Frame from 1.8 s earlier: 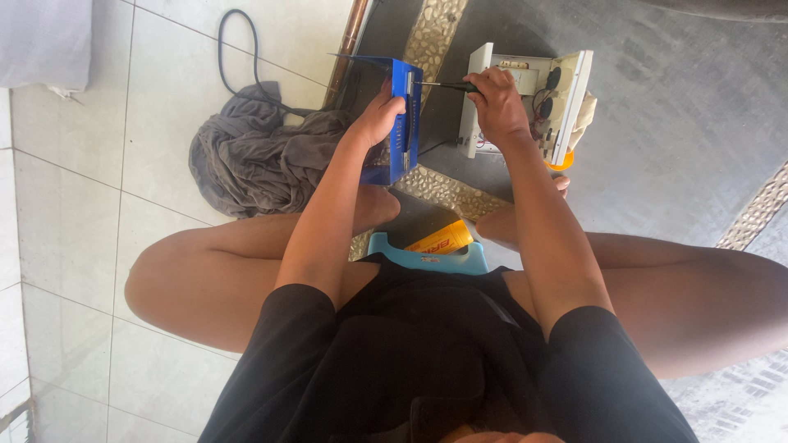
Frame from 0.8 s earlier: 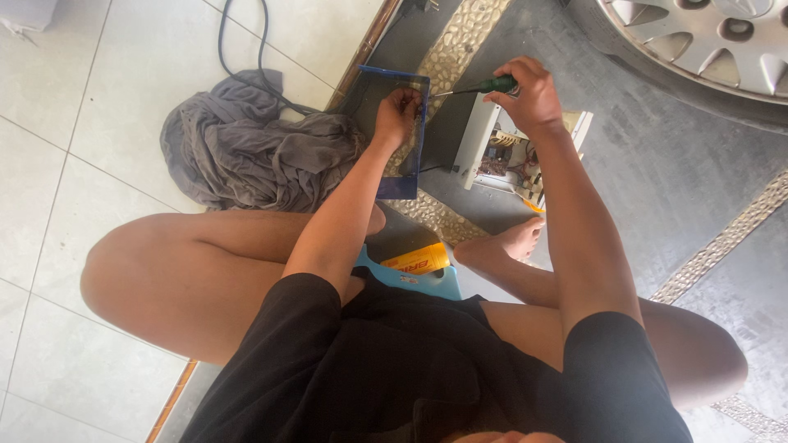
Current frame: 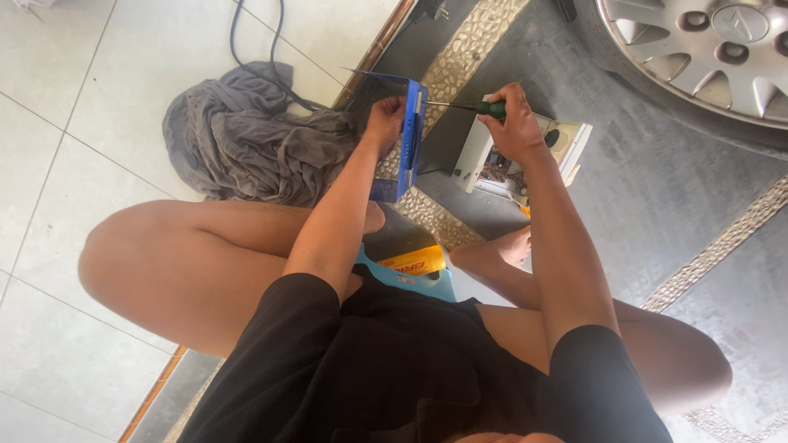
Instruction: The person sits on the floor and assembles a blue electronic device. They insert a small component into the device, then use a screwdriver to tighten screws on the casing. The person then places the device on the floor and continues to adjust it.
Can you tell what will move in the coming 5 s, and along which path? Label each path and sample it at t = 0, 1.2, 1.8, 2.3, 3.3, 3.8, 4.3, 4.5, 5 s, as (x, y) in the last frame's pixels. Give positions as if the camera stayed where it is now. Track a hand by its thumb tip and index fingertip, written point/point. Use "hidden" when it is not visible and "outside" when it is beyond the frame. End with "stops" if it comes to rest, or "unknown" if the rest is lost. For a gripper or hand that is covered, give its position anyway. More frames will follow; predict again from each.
right hand: (479, 115)/(495, 98) (490, 92)/(495, 96) (495, 102)/(507, 96) (490, 92)/(497, 90) (491, 87)/(496, 94) (491, 97)/(493, 99) (501, 94)/(498, 103) (502, 82)/(500, 106) (490, 99)/(493, 124)

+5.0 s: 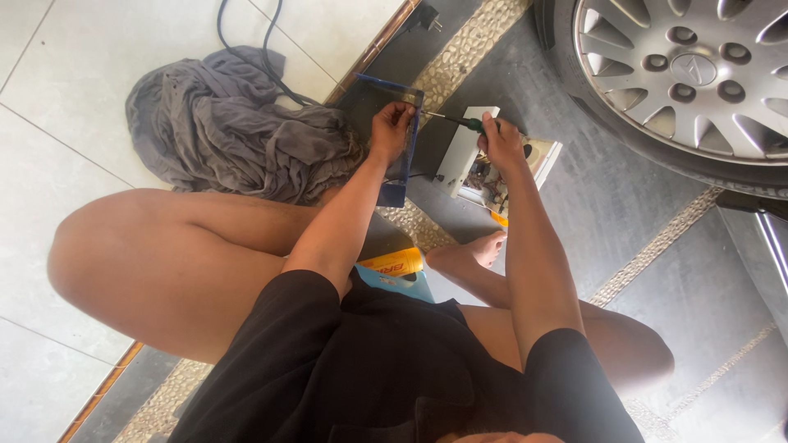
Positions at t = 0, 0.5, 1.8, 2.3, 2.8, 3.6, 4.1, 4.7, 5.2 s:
left hand: (412, 107)/(414, 109) (414, 109)/(416, 111) (413, 108)/(415, 109) (413, 108)/(415, 108) (411, 109)/(413, 111) (430, 129)/(418, 103) (426, 126)/(418, 104) stops
right hand: (485, 115)/(484, 139) (482, 112)/(482, 129) (467, 129)/(468, 130) (461, 121)/(470, 112) (456, 114)/(466, 131) (462, 122)/(467, 132) (474, 123)/(487, 107) (470, 116)/(476, 124) (476, 119)/(486, 107)

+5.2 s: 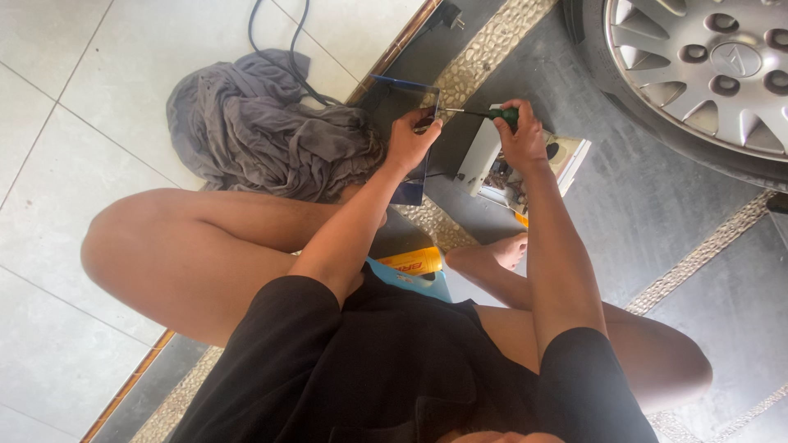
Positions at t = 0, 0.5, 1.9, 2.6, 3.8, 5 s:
blue metal cover with handle: (416, 140) (416, 141) (415, 141) (412, 137) (417, 138) (463, 113)
green-handled screwdriver: (485, 114) (484, 120) (487, 115) (478, 124) (485, 176) (435, 235)
left hand: (439, 122)/(433, 113) (436, 122)/(433, 115) (435, 120)/(431, 114) (431, 119)/(428, 116) (424, 114)/(417, 120) (419, 85)/(431, 81)
right hand: (495, 119)/(506, 107) (500, 123)/(507, 119) (490, 112)/(499, 105) (476, 132)/(487, 120) (489, 193)/(484, 193) (441, 239)/(437, 231)

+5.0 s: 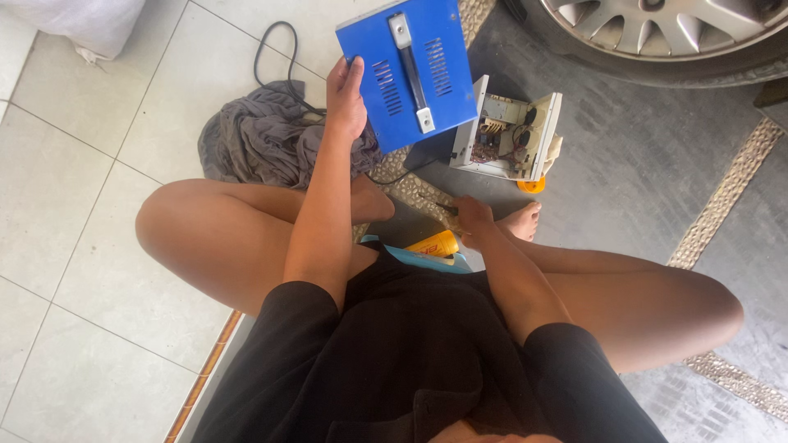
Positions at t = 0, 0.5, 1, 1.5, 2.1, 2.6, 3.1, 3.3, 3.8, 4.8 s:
blue metal cover with handle: (409, 71) (428, 68) (478, 84) (535, 97) (580, 143) (596, 112) (588, 98) (576, 101) (566, 109) (554, 105)
left hand: (357, 58)/(371, 52) (370, 48)/(386, 43) (424, 54)/(440, 51) (483, 40)/(499, 42) (549, 83)/(542, 98) (565, 65)/(554, 84) (551, 66)/(542, 85) (554, 63)/(518, 68) (534, 40)/(510, 63) (613, 104)/(606, 40)
right hand: (458, 214)/(454, 207) (543, 118)/(523, 113) (527, 112)/(525, 110) (602, 111)/(590, 101) (645, 150)/(636, 136) (641, 139)/(631, 124) (636, 132)/(626, 120) (631, 133)/(619, 123) (623, 137)/(611, 127) (617, 130)/(607, 122)

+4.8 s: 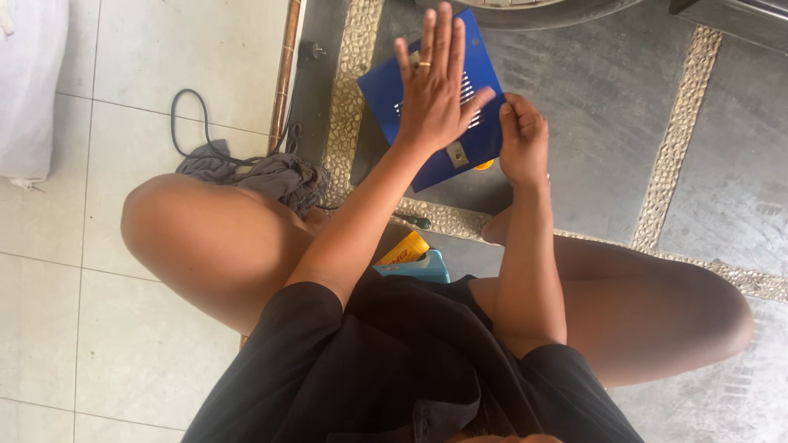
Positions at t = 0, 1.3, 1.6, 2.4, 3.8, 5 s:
blue metal cover with handle: (437, 105) (470, 98) (461, 96) (443, 111) stops
left hand: (488, 86)/(454, 25) (387, 99)/(392, 104) (404, 118)/(412, 123) (406, 128)/(401, 128) (410, 136)/(402, 137) (412, 139)/(401, 140)
right hand: (507, 106)/(496, 101) (521, 109)/(512, 101) (505, 114)/(497, 105) (487, 122)/(479, 116) (481, 138)/(487, 126) (492, 140)/(495, 132)

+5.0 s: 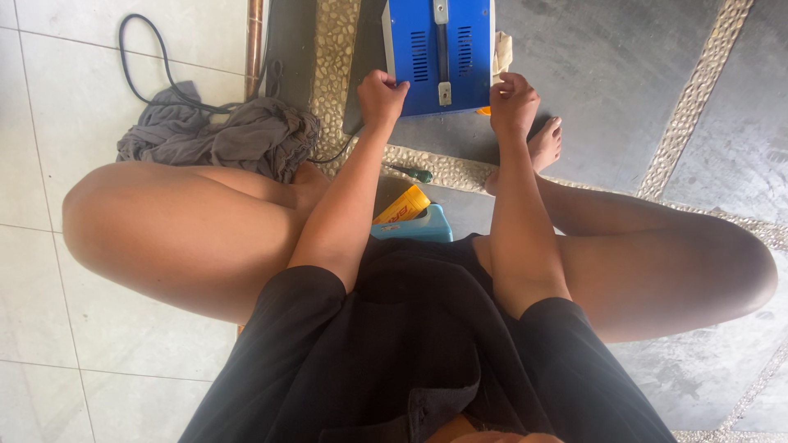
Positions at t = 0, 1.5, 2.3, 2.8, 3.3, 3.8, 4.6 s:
left hand: (407, 83)/(394, 83) (404, 106)/(397, 104) (402, 98)/(392, 99) (393, 64)/(390, 62) (395, 69)/(391, 66) (400, 70)/(393, 69) (391, 62)/(391, 52)
right hand: (496, 86)/(500, 77) (491, 91)/(488, 94) (500, 89)/(496, 84) (474, 102)/(478, 104) (481, 102)/(485, 104) (482, 104)/(487, 105) (492, 70)/(504, 52)

